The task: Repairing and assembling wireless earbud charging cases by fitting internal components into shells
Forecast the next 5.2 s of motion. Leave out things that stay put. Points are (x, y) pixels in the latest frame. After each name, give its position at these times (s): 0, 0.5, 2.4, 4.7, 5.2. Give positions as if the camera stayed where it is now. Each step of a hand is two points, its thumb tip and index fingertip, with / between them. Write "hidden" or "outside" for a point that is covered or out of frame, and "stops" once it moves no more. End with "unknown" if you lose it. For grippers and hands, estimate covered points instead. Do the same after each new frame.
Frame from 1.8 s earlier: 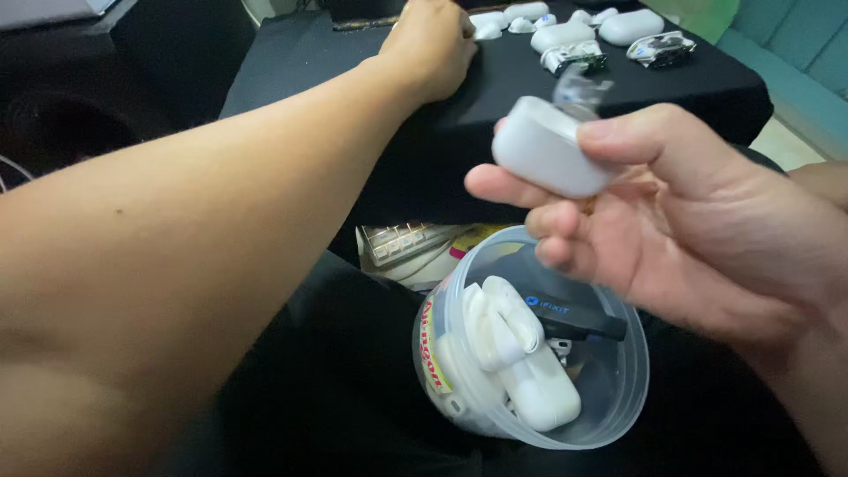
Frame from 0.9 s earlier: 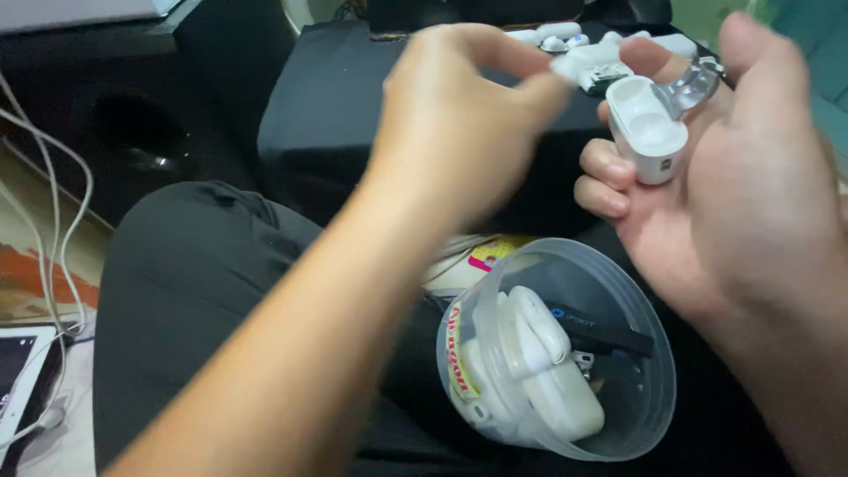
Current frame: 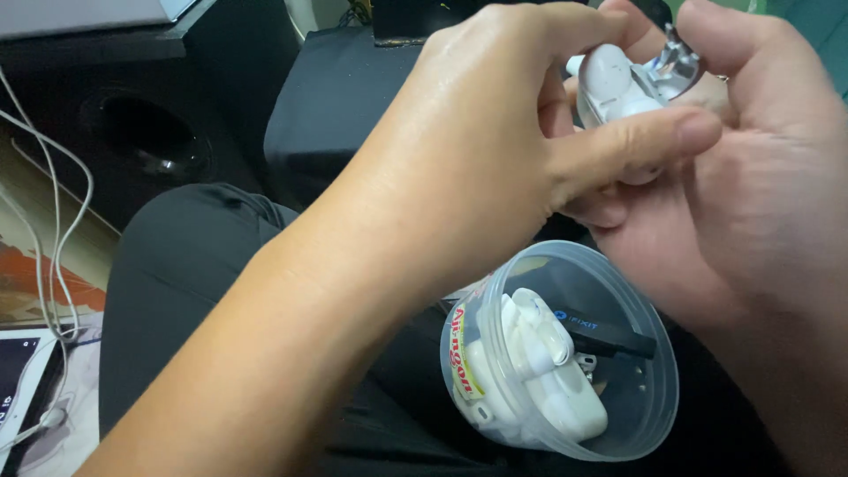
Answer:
white earbud charging case with hinge: (633, 133) (642, 132) (594, 181) (557, 201) (614, 48)
white inner lid liner: (615, 85) (637, 82) (610, 155) hidden hidden
white outer case lid: hidden hidden hidden (535, 158) (612, 30)
left hand: (713, 143)/(660, 83) (719, 140)/(629, 92) unknown
right hand: (690, 14)/(601, 32) (705, 30)/(558, 14) (618, 147)/(538, 134) unknown

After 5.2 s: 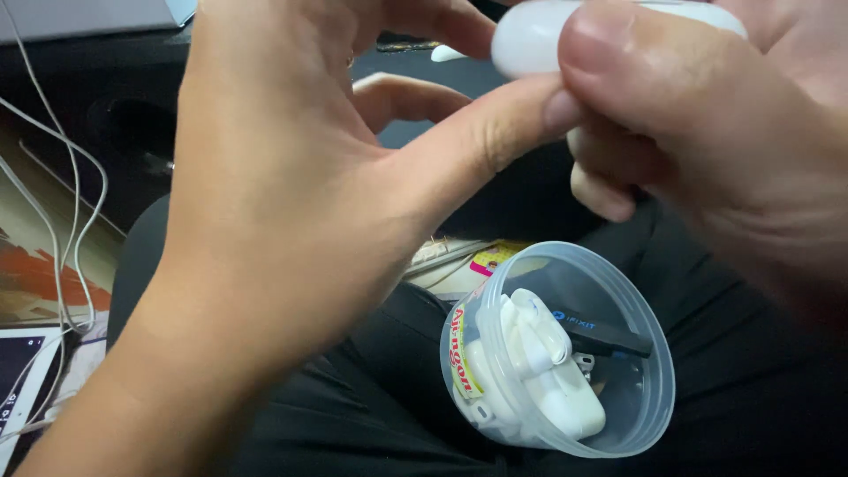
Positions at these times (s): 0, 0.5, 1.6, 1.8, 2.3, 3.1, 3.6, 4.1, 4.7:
white earbud charging case with hinge: hidden (590, 129) (602, 129) (569, 164) (573, 193) (576, 284) (594, 372) stops
white outer case lid: hidden (589, 116) (605, 91) (550, 105) (561, 173) (556, 273) (585, 348) stops
internal battery and circuit assembly: (607, 89) (607, 89) (607, 89) (607, 89) (607, 89) (607, 89) (589, 87) (600, 66) (508, 109)
left hand: (518, 172)/(505, 132) (507, 182)/(504, 161) (571, 105)/(560, 109) (511, 82)/(525, 135) (533, 134)/(532, 151) (511, 83)/(493, 114) (422, 91)/(424, 104) (425, 91)/(436, 96) (503, 109)/(500, 103)

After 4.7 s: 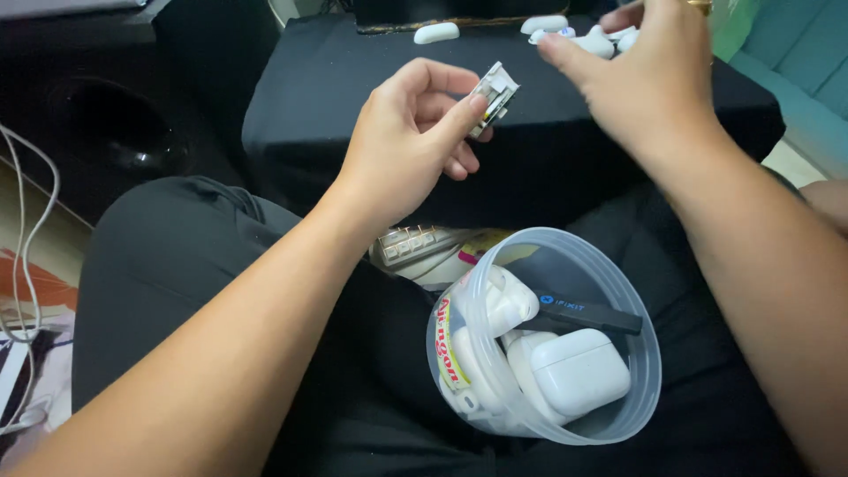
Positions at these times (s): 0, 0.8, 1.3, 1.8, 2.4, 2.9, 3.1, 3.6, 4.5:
internal battery and circuit assembly: (490, 98) (486, 64) (480, 71) (466, 74) (485, 56) (506, 23) (490, 9) hidden hidden
white lower case shell: (592, 46) (559, 73) (543, 116) (527, 108) (535, 89) (570, 58) (583, 43) (590, 47) (596, 55)
left hand: (486, 99)/(483, 93) (461, 66)/(473, 61) (447, 81)/(454, 73) (446, 73)/(416, 113) (483, 83)/(465, 47) outside/(460, 33) outside/(460, 19) outside/(538, 29) (534, 3)/(526, 36)
right hand: (548, 42)/(611, 8) (600, 37)/(523, 82) (589, 72)/(492, 105) (529, 136)/(552, 87) (509, 155)/(586, 37) (522, 109)/(671, 4) (542, 101)/outside (528, 102)/outside (669, 8)/outside

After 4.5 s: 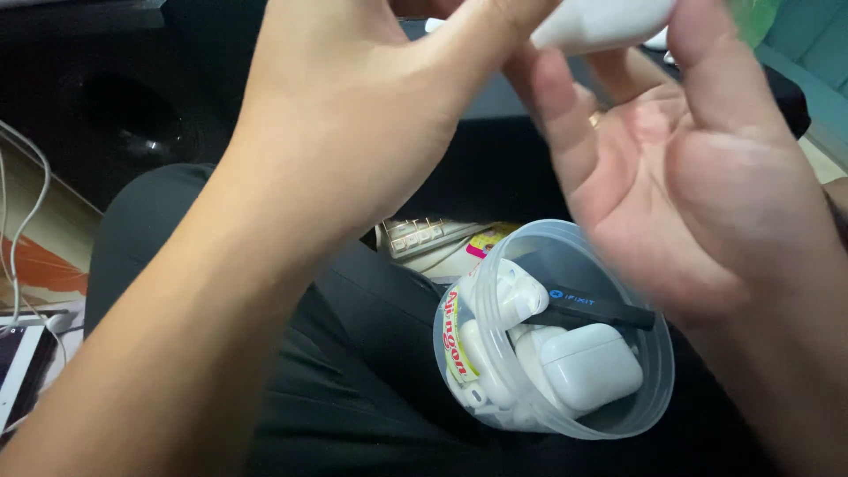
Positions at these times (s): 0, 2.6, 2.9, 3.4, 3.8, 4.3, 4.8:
internal battery and circuit assembly: hidden (524, 6) (549, 33) (584, 73) (721, 26) (701, 59) (642, 47)
white lower case shell: (603, 21) (553, 38) (581, 30) (584, 115) (707, 70) (706, 97) (649, 85)
left hand: outside/(532, 13) outside outside/(476, 10) (573, 83)/(548, 106) (686, 26)/(653, 61) (597, 57)/(579, 43) (573, 52)/(572, 35)
right hand: outside outside outside/(534, 11) (633, 21)/(512, 75) (745, 17)/(641, 4) (787, 0)/(646, 30) outside/(597, 30)

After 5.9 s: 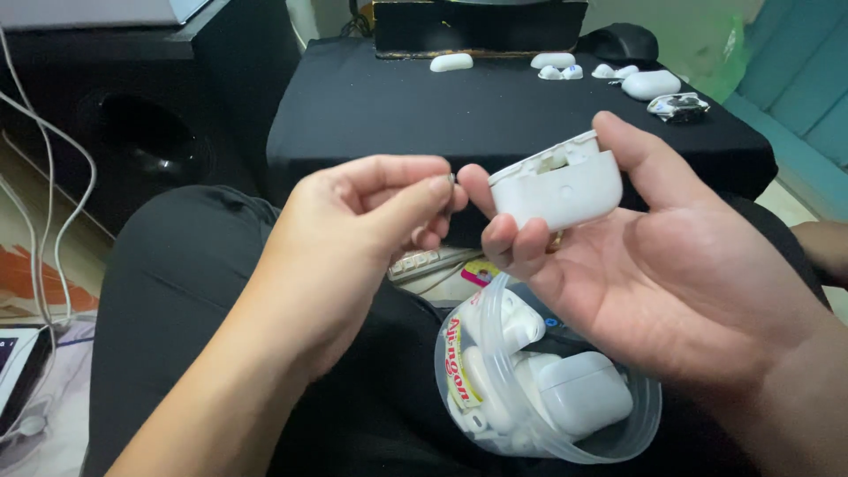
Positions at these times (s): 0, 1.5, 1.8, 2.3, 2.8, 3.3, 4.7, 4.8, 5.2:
internal battery and circuit assembly: (546, 159) (586, 110) (591, 102) (555, 151) (533, 199) (526, 233) hidden hidden hidden
white lower case shell: (559, 192) (600, 153) (602, 146) (573, 187) (563, 226) (558, 255) (550, 228) (550, 228) (543, 232)
small metal hinge: (450, 180) (505, 120) (503, 108) (476, 139) (512, 159) (522, 195) (538, 197) (536, 195) (537, 204)
left hand: (447, 188)/(454, 171) (497, 84)/(524, 123) (491, 110)/(495, 116) (469, 114)/(482, 135) (507, 146)/(508, 157) (525, 197)/(528, 200) (516, 196)/(529, 221) (514, 198)/(523, 220) (492, 201)/(507, 224)
right hand: (596, 120)/(482, 176) (665, 47)/(515, 115) (674, 35)/(525, 95) (619, 92)/(501, 152) (560, 142)/(487, 174) (545, 168)/(473, 250) (553, 145)/(505, 232) (553, 148)/(507, 237) (544, 154)/(542, 234)

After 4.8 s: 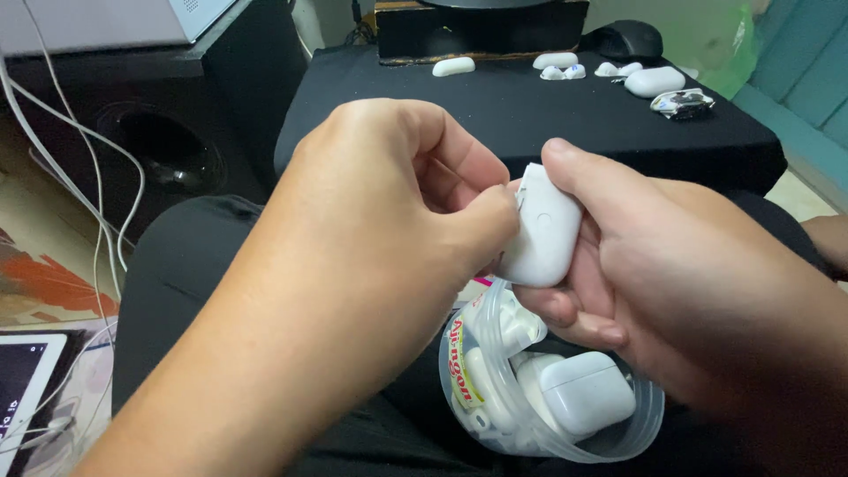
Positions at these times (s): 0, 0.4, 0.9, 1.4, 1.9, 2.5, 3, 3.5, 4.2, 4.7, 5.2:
white lower case shell: (541, 228) (534, 232) (558, 230) (545, 234) (539, 231) (559, 227) (562, 224) (538, 251) (543, 237) (537, 234) (551, 230)
small metal hinge: (519, 197) (521, 207) (522, 217) hidden hidden (521, 227) (520, 223) hidden hidden hidden (515, 225)
left hand: (497, 201)/(508, 222) (475, 205)/(491, 227) (512, 198)/(525, 211) (501, 212)/(521, 228) (490, 217)/(505, 241) (533, 192)/(526, 222) (499, 203)/(517, 234) (455, 240)/(472, 316) (476, 226)/(487, 252) (466, 209)/(492, 222) (515, 185)/(526, 236)
right hand: (542, 150)/(499, 238) (533, 156)/(532, 234) (555, 138)/(505, 243) (557, 143)/(485, 187) (538, 163)/(487, 191) (556, 160)/(492, 184) (545, 167)/(474, 174) (538, 146)/(455, 194) (559, 126)/(489, 159) (557, 121)/(492, 154) (579, 125)/(510, 160)

